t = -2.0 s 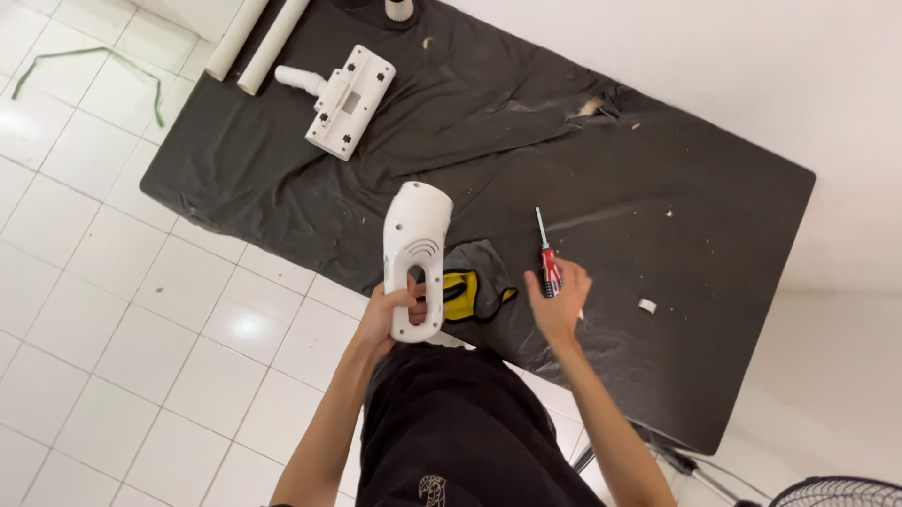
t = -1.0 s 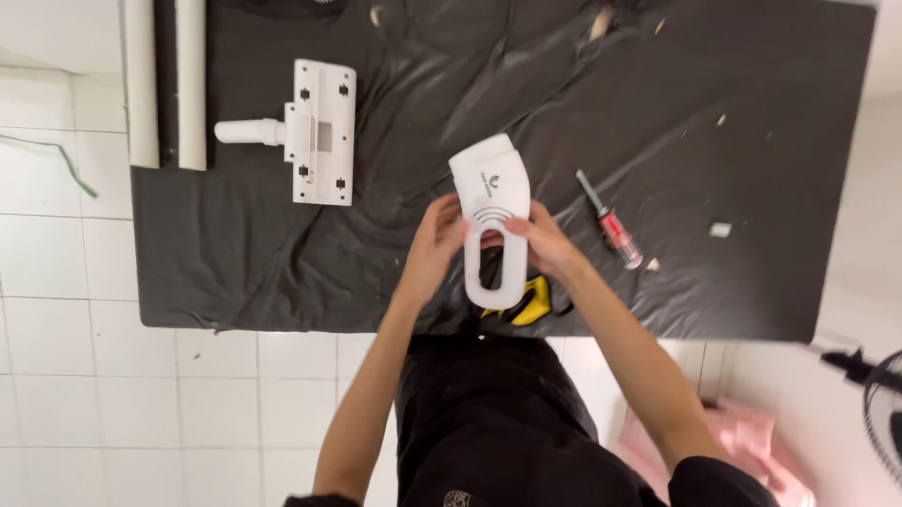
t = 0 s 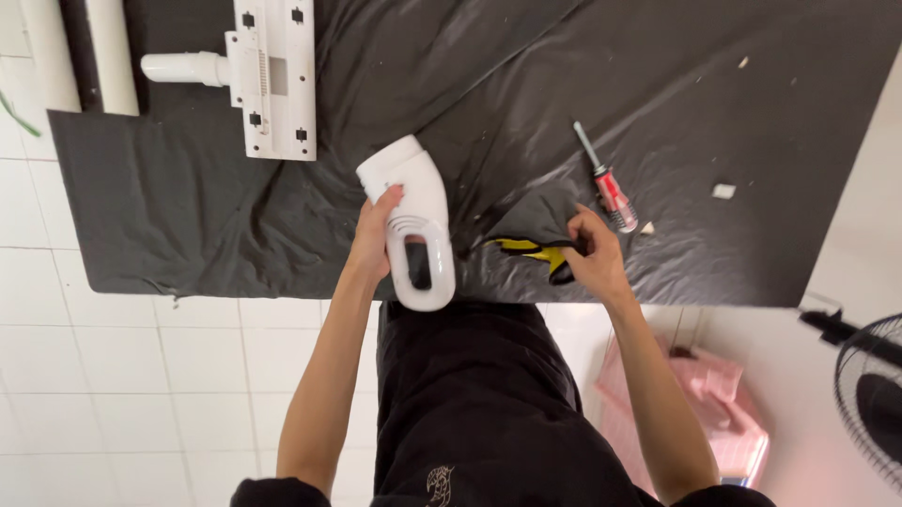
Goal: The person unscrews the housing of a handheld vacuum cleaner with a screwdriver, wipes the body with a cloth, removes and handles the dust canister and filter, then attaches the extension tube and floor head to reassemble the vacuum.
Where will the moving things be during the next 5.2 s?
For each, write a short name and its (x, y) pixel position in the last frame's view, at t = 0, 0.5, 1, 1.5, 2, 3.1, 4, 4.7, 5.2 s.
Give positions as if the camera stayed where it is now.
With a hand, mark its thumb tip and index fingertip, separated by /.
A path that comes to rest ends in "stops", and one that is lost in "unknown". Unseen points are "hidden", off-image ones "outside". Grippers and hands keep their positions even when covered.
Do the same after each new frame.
white handheld vacuum body: (411, 220) (486, 232) (517, 245) (470, 187) (447, 211) (468, 277) (456, 219) (401, 210) (429, 211)
grey and yellow cloth: (543, 237) (566, 178) (570, 232) (509, 201) (489, 201) (509, 213) (499, 259) (488, 256) (484, 225)
left hand: (396, 186)/(411, 181) (478, 198)/(469, 180) (518, 226)/(483, 173) (430, 183)/(445, 129) (426, 217)/(413, 144) (489, 256)/(455, 185) (427, 217)/(394, 163) (341, 221)/(350, 171) (382, 220)/(366, 171)
right hand: (560, 243)/(572, 233) (545, 249)/(579, 195) (567, 235)/(602, 180) (479, 246)/(455, 207) (477, 247)/(441, 211) (510, 200)/(491, 173) (504, 238)/(498, 198) (483, 253)/(474, 233) (477, 204)/(479, 162)

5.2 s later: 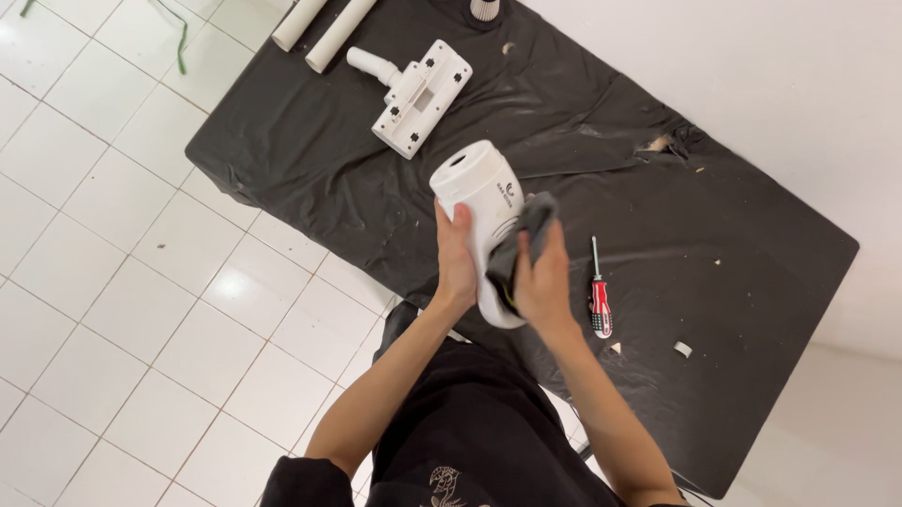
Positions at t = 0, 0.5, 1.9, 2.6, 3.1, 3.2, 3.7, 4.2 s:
white handheld vacuum body: (486, 223) (456, 188) (458, 213) (458, 222) (495, 241) (501, 242) (509, 282) (528, 283)
grey and yellow cloth: (519, 251) (508, 268) (484, 295) (482, 322) (511, 307) (527, 309) (551, 240) (584, 272)
left hand: (458, 204)/(458, 179) (420, 181)/(419, 153) (430, 210)/(424, 174) (397, 214)/(475, 198) (456, 233)/(500, 216) (468, 235)/(501, 213) (505, 250)/(513, 223) (546, 324)/(540, 236)
right hand: (523, 232)/(535, 210) (492, 305)/(496, 254) (489, 337)/(476, 296) (483, 361)/(469, 306) (517, 297)/(547, 250) (516, 307)/(554, 261) (527, 256)/(542, 208) (568, 292)/(572, 242)

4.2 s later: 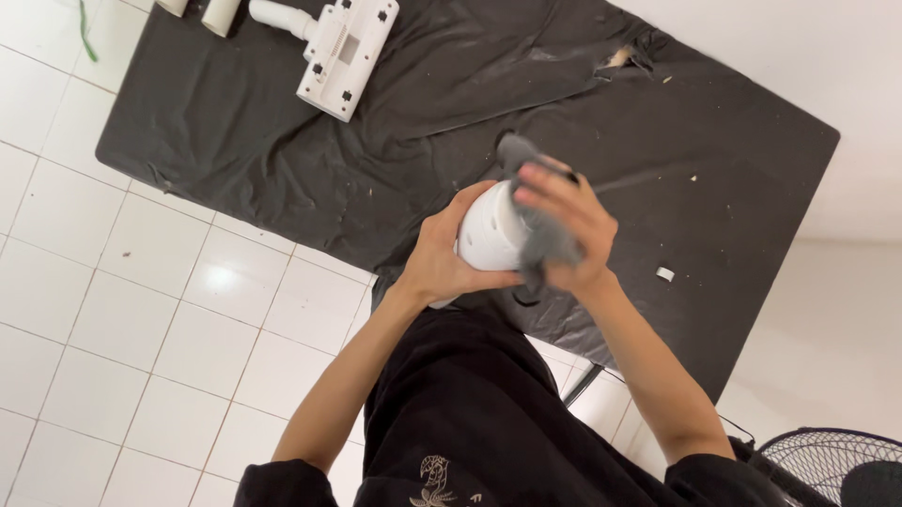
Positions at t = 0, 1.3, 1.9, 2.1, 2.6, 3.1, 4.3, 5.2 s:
white handheld vacuum body: (488, 237) (465, 156) (474, 210) (459, 207) (434, 190) (419, 205) (453, 189) (435, 192)
grey and yellow cloth: (540, 218) (482, 234) (504, 263) (496, 260) (491, 293) (635, 192) (618, 179) (618, 179)
left hand: (513, 277)/(493, 183) (439, 149)/(492, 151) (432, 177)/(482, 172) (415, 184)/(473, 157) (392, 156)/(461, 161) (402, 168)/(425, 181) (460, 176)/(447, 167) outside
right hand: (525, 243)/(522, 187) (456, 287)/(455, 219) (495, 238)/(497, 216) (494, 229)/(484, 221) (482, 278)/(476, 268) (617, 206)/(649, 177) (445, 209)/(484, 170) (435, 219)/(468, 197)

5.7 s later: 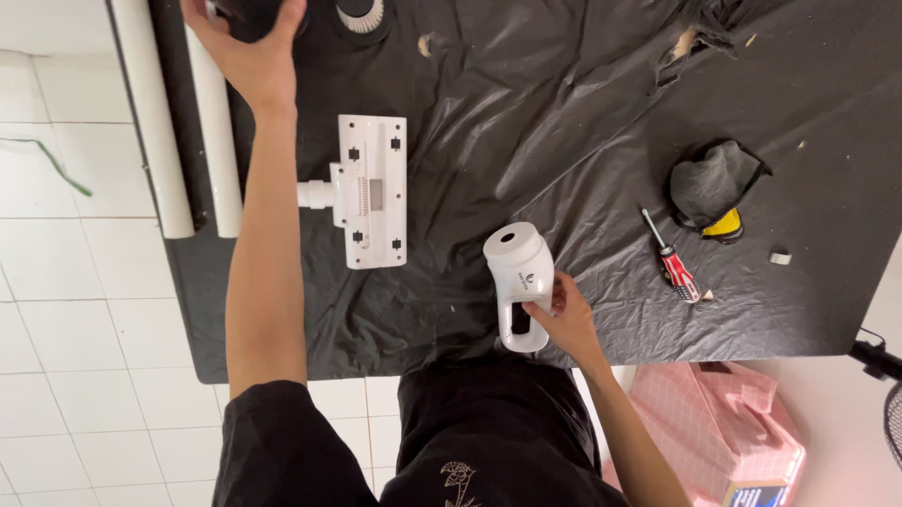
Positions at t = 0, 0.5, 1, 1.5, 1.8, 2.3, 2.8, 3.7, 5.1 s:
transparent dust canister: (251, 14) (251, 24) (239, 148) (266, 163) (306, 183) (546, 272) (686, 311) (614, 284) (575, 296)
pleated filter with black rim: (361, 16) (361, 16) (361, 16) (352, 11) (456, 135) (664, 262) (805, 342) (707, 379) (612, 325)
left hand: outside outside (298, 168)/(221, 155) (316, 175)/(257, 160) (340, 192)/(288, 170) (472, 246)/(554, 239) (619, 284)/(693, 283) (547, 268)/(608, 249) (519, 279)/(582, 266)
right hand: (523, 302)/(547, 268) (528, 323)/(545, 271) (419, 94)/(425, 24) (323, 28)/outside (437, 167)/(446, 99) (643, 292)/(667, 244) (831, 375)/(861, 334) (726, 422)/(747, 408) (625, 368)/(617, 356)

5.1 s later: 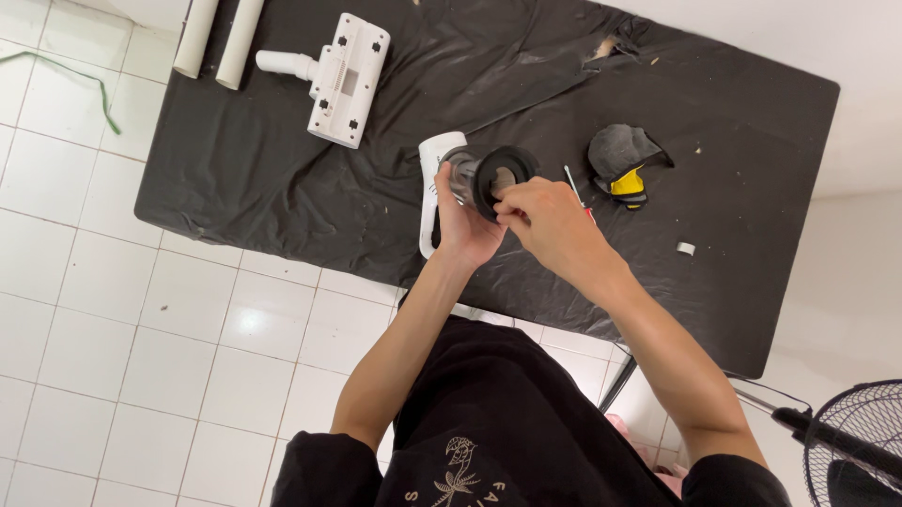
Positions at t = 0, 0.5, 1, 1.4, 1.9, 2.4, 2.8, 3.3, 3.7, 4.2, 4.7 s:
transparent dust canister: (482, 180) (478, 176) (490, 170) (499, 170) (496, 178) (499, 178) (498, 182) (495, 173) (500, 172) (503, 169) (492, 176)
pleated filter with black rim: (500, 183) (495, 182) (505, 182) (518, 183) (519, 191) (512, 184) (507, 184) (503, 180) (507, 176) (513, 179) (507, 187)
left hand: (441, 166)/(496, 170) (438, 165)/(491, 164) (454, 164)/(502, 159) (463, 149)/(520, 157) (453, 157)/(509, 155) (461, 162)/(514, 179) (460, 162)/(505, 190) (461, 156)/(508, 177) (466, 148)/(516, 180) (466, 144)/(516, 163) (453, 148)/(506, 168)
right hand: (505, 220)/(500, 209) (516, 196)/(514, 177) (522, 195)/(513, 199) (529, 203)/(523, 202) (519, 199)/(518, 194) (511, 199)/(509, 195) (504, 201)/(503, 193) (509, 200)/(506, 195) (512, 196)/(509, 189) (517, 195)/(517, 193) (502, 200)/(502, 193)

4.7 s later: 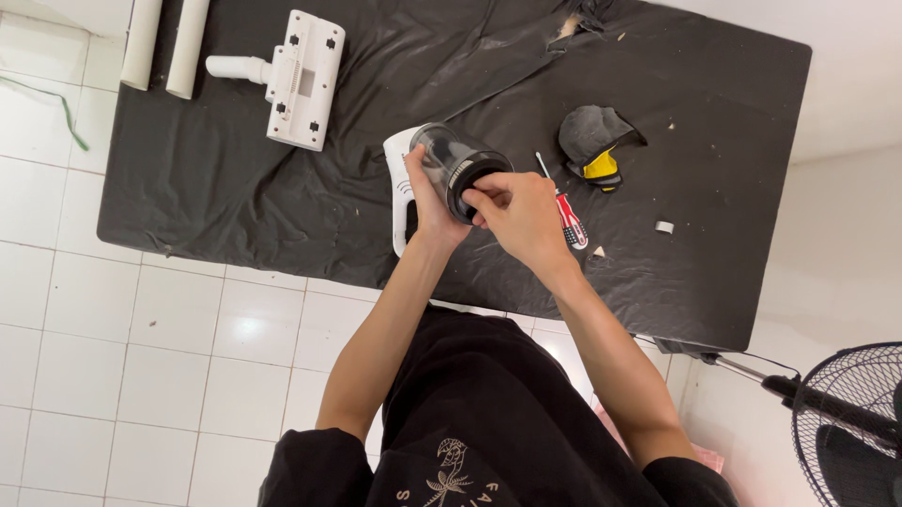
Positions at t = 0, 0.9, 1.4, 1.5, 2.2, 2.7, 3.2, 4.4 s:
white handheld vacuum body: (400, 187) (400, 187) (400, 187) (400, 187) (400, 187) (400, 187) (400, 187) (420, 188)
transparent dust canister: (458, 169) (457, 172) (455, 176) (454, 178) (444, 174) (431, 178) (387, 220) (359, 124)
pleated filter with black rim: (472, 180) (468, 179) (465, 182) (465, 183) (447, 172) (448, 183) (392, 237) (384, 142)
left hand: (416, 144)/(472, 160) (419, 144)/(468, 152) (420, 155)/(468, 158) (419, 155)/(471, 159) (395, 162)/(448, 150) (406, 175)/(429, 167) (375, 205)/(387, 205) (355, 120)/(367, 105)
right hand: (468, 195)/(468, 187) (460, 183)/(459, 177) (458, 188)/(460, 183) (457, 188)/(458, 183) (498, 180)/(495, 165) (469, 220)/(493, 162) (450, 221)/(463, 207) (476, 250)/(497, 212)

